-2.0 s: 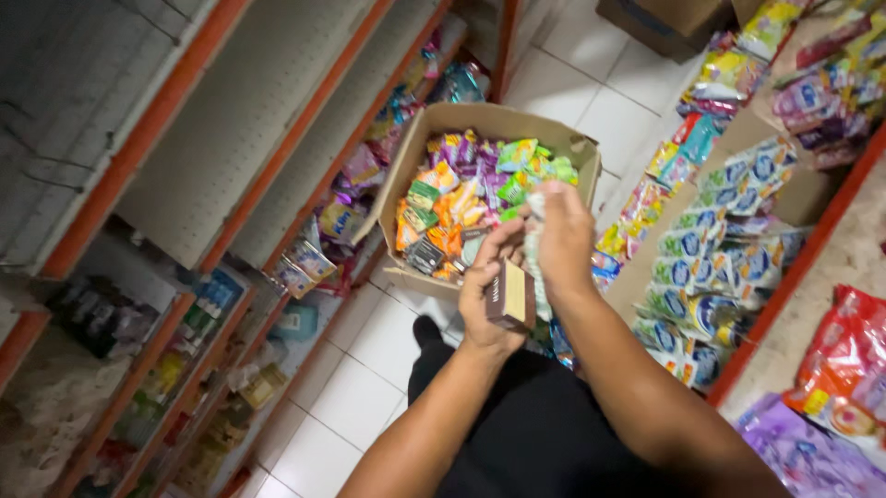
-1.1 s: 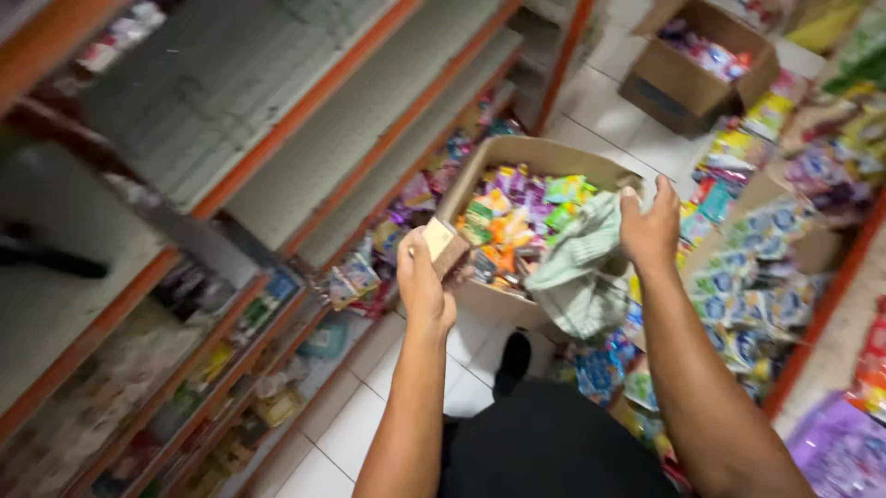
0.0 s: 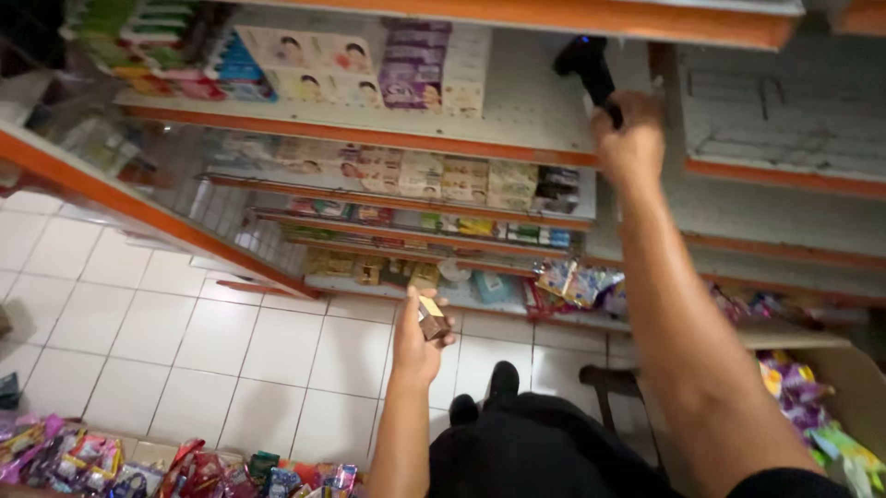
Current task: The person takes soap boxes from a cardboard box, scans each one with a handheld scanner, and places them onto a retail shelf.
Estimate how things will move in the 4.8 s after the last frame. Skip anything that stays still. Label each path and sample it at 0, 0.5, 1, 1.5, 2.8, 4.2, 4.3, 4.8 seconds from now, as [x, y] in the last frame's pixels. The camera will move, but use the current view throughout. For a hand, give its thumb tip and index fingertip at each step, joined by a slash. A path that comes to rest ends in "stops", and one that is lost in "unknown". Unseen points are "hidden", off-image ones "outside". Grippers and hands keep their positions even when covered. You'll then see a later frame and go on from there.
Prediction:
brown and cream soap box: [431, 317] [421, 296] [392, 242] [387, 274] [499, 162] [519, 69] [520, 70] [520, 82]
black handheld barcode scanner: [591, 72] [571, 76] [459, 285] [397, 303] [634, 58] [650, 66] stops
left hand: [407, 293]/[428, 295] [396, 273]/[417, 268] [358, 224]/[383, 208] [381, 234]/[382, 259] [482, 165]/[483, 136] [479, 102]/[468, 75] [483, 103]/[469, 72] [476, 160]/[473, 149]
right hand: [604, 119]/[616, 99] [570, 118]/[586, 104] [456, 324]/[461, 317] [416, 344]/[421, 307] [630, 62]/[656, 22] [532, 72]/[541, 40] [531, 74]/[542, 38] [555, 152]/[567, 140]

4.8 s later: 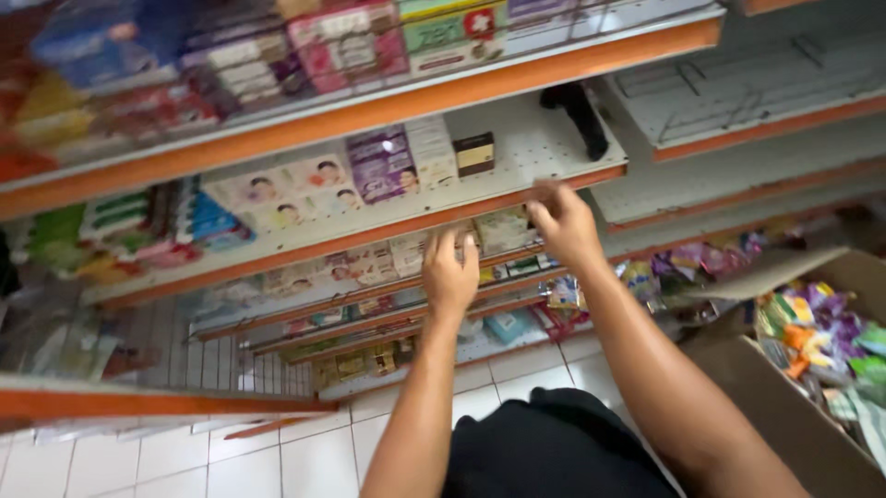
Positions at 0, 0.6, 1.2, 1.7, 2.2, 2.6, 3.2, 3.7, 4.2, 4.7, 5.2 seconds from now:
brown and cream soap box: hidden hidden hidden hidden [781, 402] [845, 389] [826, 402] [853, 401] [850, 431] [852, 418] [838, 389]
green and white checked cloth: [861, 412] [861, 412] [861, 412] [853, 427] [870, 432] outside outside outside outside [867, 386] outside
left hand: [468, 238]/[461, 229] [600, 430]/[587, 429] [711, 442]/[704, 442] [780, 402]/[783, 385] [788, 408]/[775, 396] [865, 382]/[870, 390] [827, 387]/[829, 394] [857, 389]/[843, 388] [855, 411]/[855, 427] [870, 404]/[860, 424] [824, 365]/[829, 388]
right hand: [532, 207]/[537, 193] [720, 426]/[709, 428] [857, 479]/[855, 481] [793, 437]/[797, 442] [847, 481]/[850, 494] [873, 393]/outside outside outside outside outside/[880, 404] [874, 389]/[879, 359]

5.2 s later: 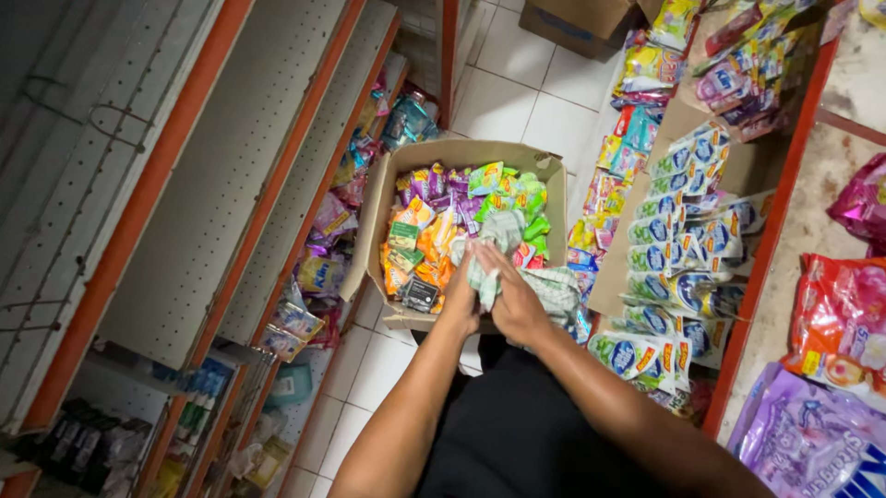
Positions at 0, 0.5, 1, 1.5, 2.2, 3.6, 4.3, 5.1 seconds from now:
brown and cream soap box: [484, 269] [459, 256] [473, 262] [481, 263] [468, 284] outside outside outside
green and white checked cloth: [515, 266] [518, 274] [525, 267] [528, 267] [535, 262] hidden [452, 347] [452, 347]
left hand: [465, 247]/[486, 251] [441, 247]/[460, 233] [449, 244]/[462, 242] [462, 244]/[479, 244] [430, 273]/[459, 264] outside outside outside
right hand: [490, 280]/[476, 245] [485, 306]/[471, 274] [509, 260]/[496, 244] [525, 268]/[507, 266] [563, 222]/[572, 220] outside outside outside

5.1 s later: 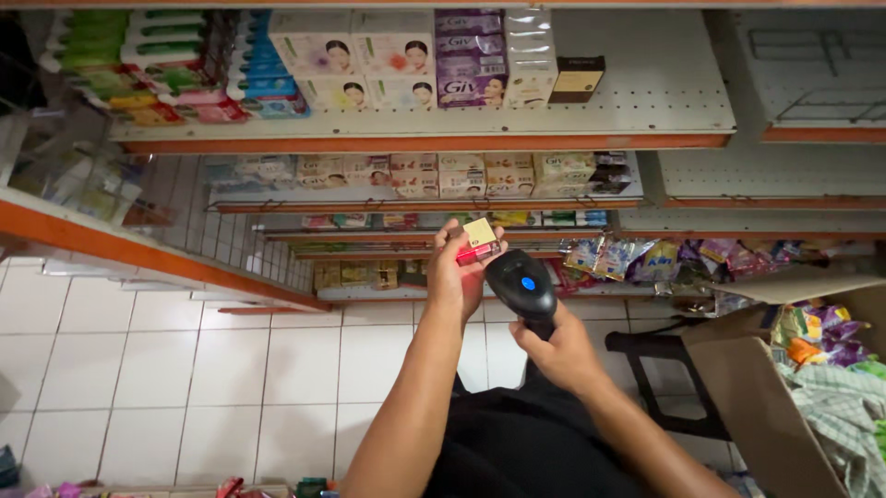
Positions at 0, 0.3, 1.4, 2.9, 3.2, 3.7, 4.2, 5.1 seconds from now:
brown and cream soap box: [478, 241] [474, 237] [552, 77] [573, 31] [584, 36] [595, 88] [595, 88] hidden
green and white checked cloth: [838, 412] [838, 412] [838, 412] [838, 412] [838, 412] [838, 412] [838, 412] [884, 419]
black handheld barcode scanner: [525, 292] [522, 287] [630, 7] [672, 6] [672, 6] [672, 6] [672, 6] hidden
left hand: [463, 234]/[456, 221] [461, 229]/[453, 213] [508, 72]/[534, 55] [547, 97]/[531, 61] [537, 110]/[523, 78] [550, 215]/[552, 197] [557, 421]/[544, 412] [749, 362]/[742, 361]
right hand: [513, 328]/[522, 312] [516, 320]/[521, 305] [623, 26]/[656, 6] [567, 51]/outside [570, 74]/[608, 2] [589, 227]/[605, 212] [673, 456]/[666, 452] [828, 464]/[843, 474]

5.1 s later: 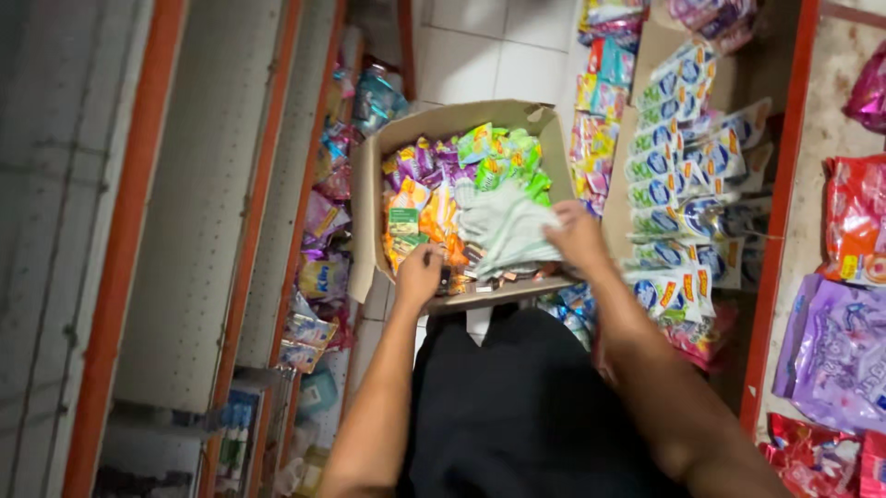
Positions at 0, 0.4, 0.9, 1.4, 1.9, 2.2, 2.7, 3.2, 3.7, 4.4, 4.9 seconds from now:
brown and cream soap box: hidden hidden hidden [491, 243] [490, 223] [489, 208] [496, 210] [502, 200] [486, 196] [454, 198] [468, 192]
green and white checked cloth: [509, 227] [609, 219] [610, 242] [596, 231] [495, 208] [503, 200] [513, 206] [506, 186] [545, 193] [476, 185] [502, 210]
left hand: [439, 255]/[439, 253] [483, 258]/[481, 236] [489, 272]/[484, 241] [494, 231]/[489, 250] [488, 193]/[510, 200] [501, 212]/[515, 221] [487, 197]/[508, 209] [487, 188]/[518, 209] [467, 188]/[485, 173] [439, 162]/[464, 156] [443, 184]/[458, 174]
right hand: [546, 230]/[557, 215] [698, 223]/[687, 230] [695, 249]/[697, 256] [648, 235]/[641, 234] [489, 190]/[500, 167] [507, 178]/[514, 181] [528, 186]/[516, 196] [546, 164]/[517, 171] [592, 146]/[553, 144] [485, 181]/[480, 159] [512, 161]/[500, 165]

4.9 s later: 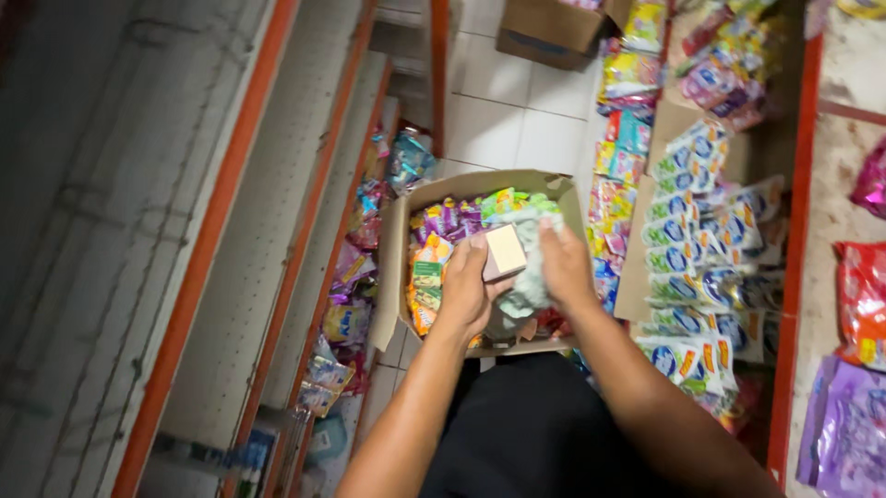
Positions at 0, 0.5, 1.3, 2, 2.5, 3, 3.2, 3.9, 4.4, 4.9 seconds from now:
brown and cream soap box: [503, 252] [496, 296] outside outside outside outside outside outside outside outside
green and white checked cloth: [527, 267] [512, 240] stops
left hand: [480, 243]/[494, 234] [467, 285]/[487, 274] outside/[352, 481] outside outside outside outside outside outside outside
right hand: [545, 225]/[532, 227] [521, 305]/[502, 260] outside outside outside outside outside outside outside outside

